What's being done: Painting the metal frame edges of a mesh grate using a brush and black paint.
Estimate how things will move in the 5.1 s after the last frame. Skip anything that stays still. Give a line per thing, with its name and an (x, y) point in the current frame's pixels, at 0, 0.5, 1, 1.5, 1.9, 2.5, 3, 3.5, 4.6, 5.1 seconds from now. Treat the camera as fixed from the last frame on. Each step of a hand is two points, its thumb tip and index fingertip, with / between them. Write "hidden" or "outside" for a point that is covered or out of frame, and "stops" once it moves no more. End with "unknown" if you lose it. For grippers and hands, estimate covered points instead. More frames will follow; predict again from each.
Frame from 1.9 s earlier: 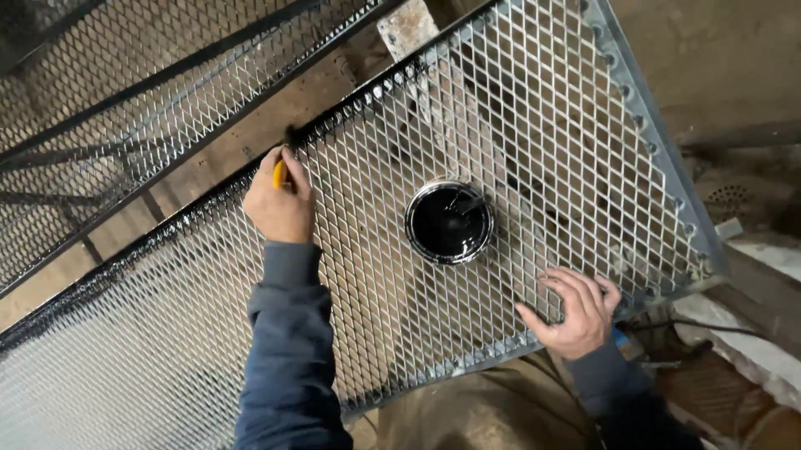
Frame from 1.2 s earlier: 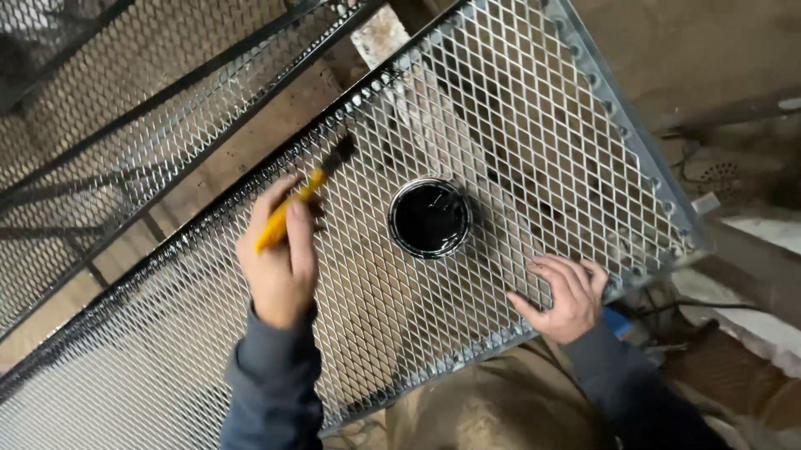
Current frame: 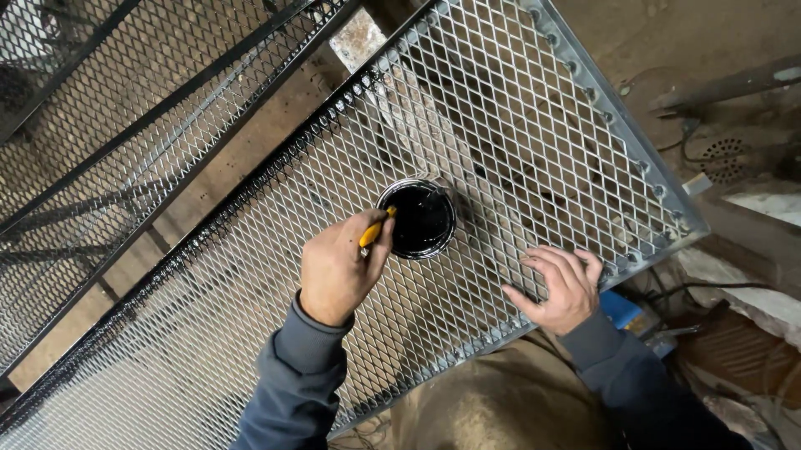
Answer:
yellow-handled paintbrush: (386, 219) (312, 235) (343, 82) (354, 59) (380, 48) (371, 71) (343, 87) (389, 53) (369, 78) (357, 97)
left hand: (388, 227)/(379, 217) (275, 235)/(292, 231) (342, 83)/(340, 78) (368, 57)/(363, 54) (388, 47)/(381, 45) (367, 67)/(365, 65) (338, 81)/(344, 81) (394, 44)/(383, 48) (376, 84)/(370, 69) (356, 100)/(351, 86)

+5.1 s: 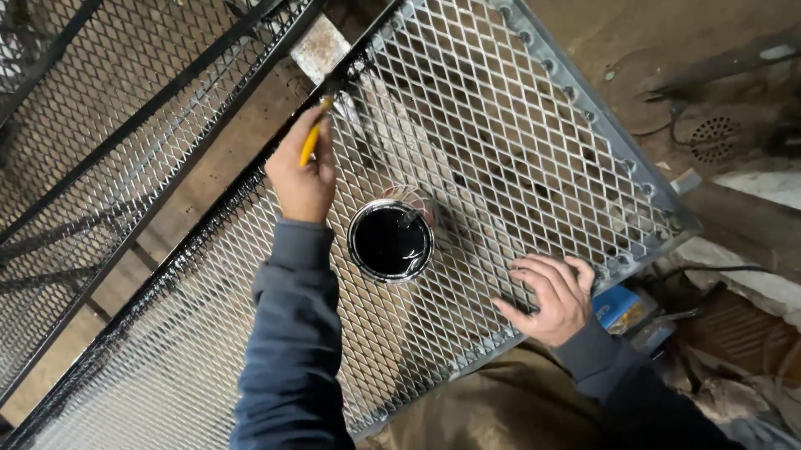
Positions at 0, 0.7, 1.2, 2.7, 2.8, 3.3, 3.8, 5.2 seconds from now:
yellow-handled paintbrush: (322, 116) (327, 68) (317, 60) (352, 321) (351, 317) (358, 313) (320, 397) (347, 259)
left hand: (321, 120)/(314, 106) (319, 62)/(324, 63) (314, 55)/(315, 61) (355, 332)/(345, 322) (351, 324)/(341, 316) (352, 320)/(344, 312) (319, 413)/(310, 391) (355, 260)/(340, 253)
right hand: (496, 300)/(515, 278) (495, 297)/(514, 275) (496, 294)/(516, 273) (490, 252)/(504, 217) (487, 241)/(502, 208) (464, 257)/(476, 228) (477, 290)/(492, 254) (489, 293)/(506, 260)

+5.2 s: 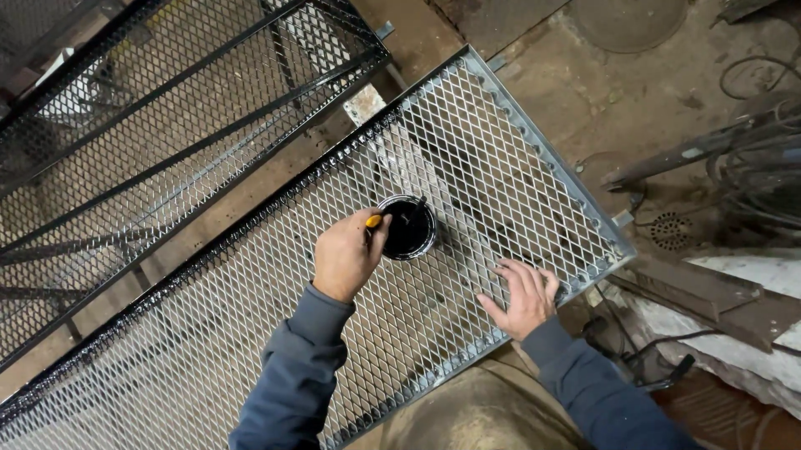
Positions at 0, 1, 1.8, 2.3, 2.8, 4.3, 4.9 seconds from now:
yellow-handled paintbrush: (382, 221) (342, 238) (395, 93) (411, 87) (412, 81) (412, 86) (414, 88)
left hand: (388, 223)/(377, 215) (330, 245)/(331, 240) (398, 96)/(394, 92) (414, 87)/(411, 83) (418, 81)/(408, 79) (416, 84)/(412, 84) (418, 93)/(413, 87)
right hand: (482, 297)/(498, 269) (523, 268)/(548, 242) (531, 255)/(559, 230) stops

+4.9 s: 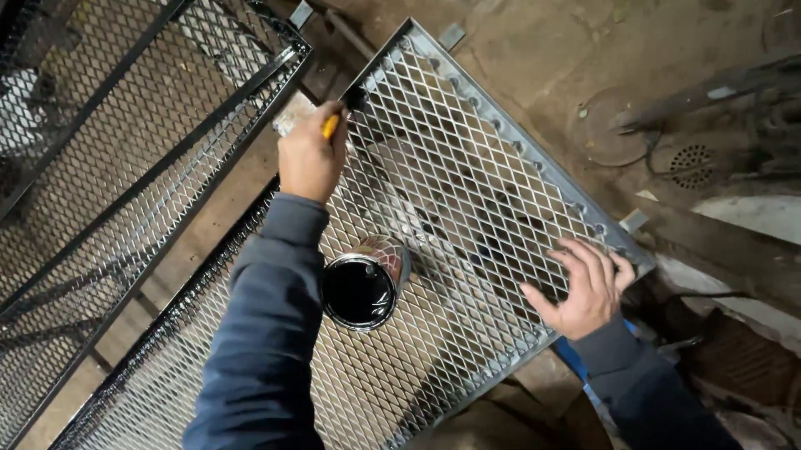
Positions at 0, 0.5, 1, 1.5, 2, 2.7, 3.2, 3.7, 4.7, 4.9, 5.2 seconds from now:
yellow-handled paintbrush: (340, 112) (313, 118) (303, 132) (308, 155) (249, 226) (318, 300) (321, 288) (275, 306) (339, 87) (346, 87) (353, 79)
left hand: (347, 118)/(339, 111) (314, 111)/(308, 113) (306, 121)/(298, 128) (308, 161)/(302, 148) (257, 231)/(244, 217) (328, 306)/(311, 297) (329, 293)/(312, 284) (253, 302)/(259, 303) (347, 89)/(338, 80) (356, 88)/(348, 78) (361, 80)/(354, 69)
right hand: (523, 285)/(555, 253) (522, 281)/(555, 252) (521, 278)/(552, 249) (521, 274)/(551, 247) (525, 269)/(554, 244) (525, 265)/(556, 239) (525, 264)/(557, 235) (525, 267)/(555, 240) (519, 275)/(545, 250) stops

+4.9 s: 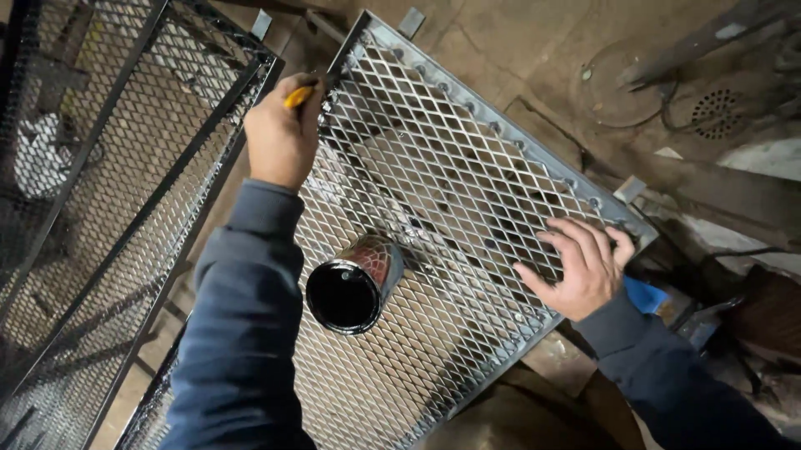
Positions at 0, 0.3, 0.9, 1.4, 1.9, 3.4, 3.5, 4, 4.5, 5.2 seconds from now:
yellow-handled paintbrush: (309, 91) (314, 82) (316, 86) (301, 95) (323, 73) (310, 317) (312, 311) (317, 297) (267, 326) (308, 109)
left hand: (319, 91)/(310, 81) (322, 82)/(313, 71) (318, 81)/(309, 77) (295, 93)/(292, 92) (330, 77)/(321, 67) (314, 323)/(296, 313) (317, 317)/(299, 307) (322, 304)/(307, 292) (236, 343)/(231, 332) (300, 113)/(289, 102)

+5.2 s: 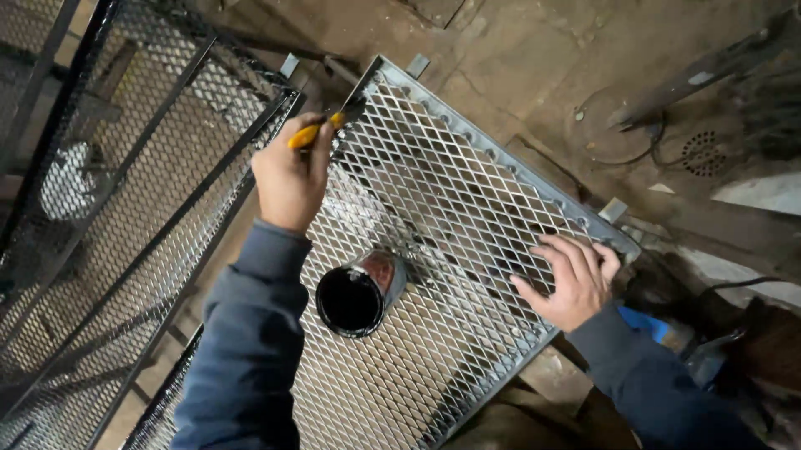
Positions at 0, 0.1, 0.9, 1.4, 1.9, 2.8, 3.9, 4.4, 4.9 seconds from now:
yellow-handled paintbrush: (329, 124) (334, 102) (360, 75) (370, 82) (378, 97) (363, 75) (344, 99) (332, 110) (333, 114)
left hand: (322, 126)/(313, 117) (336, 108)/(328, 101) (362, 80)/(353, 70) (372, 90)/(367, 77) (381, 128)/(382, 100) (358, 69)/(352, 70) (333, 91)/(334, 95) (319, 103)/(319, 104) (320, 111)/(319, 111)

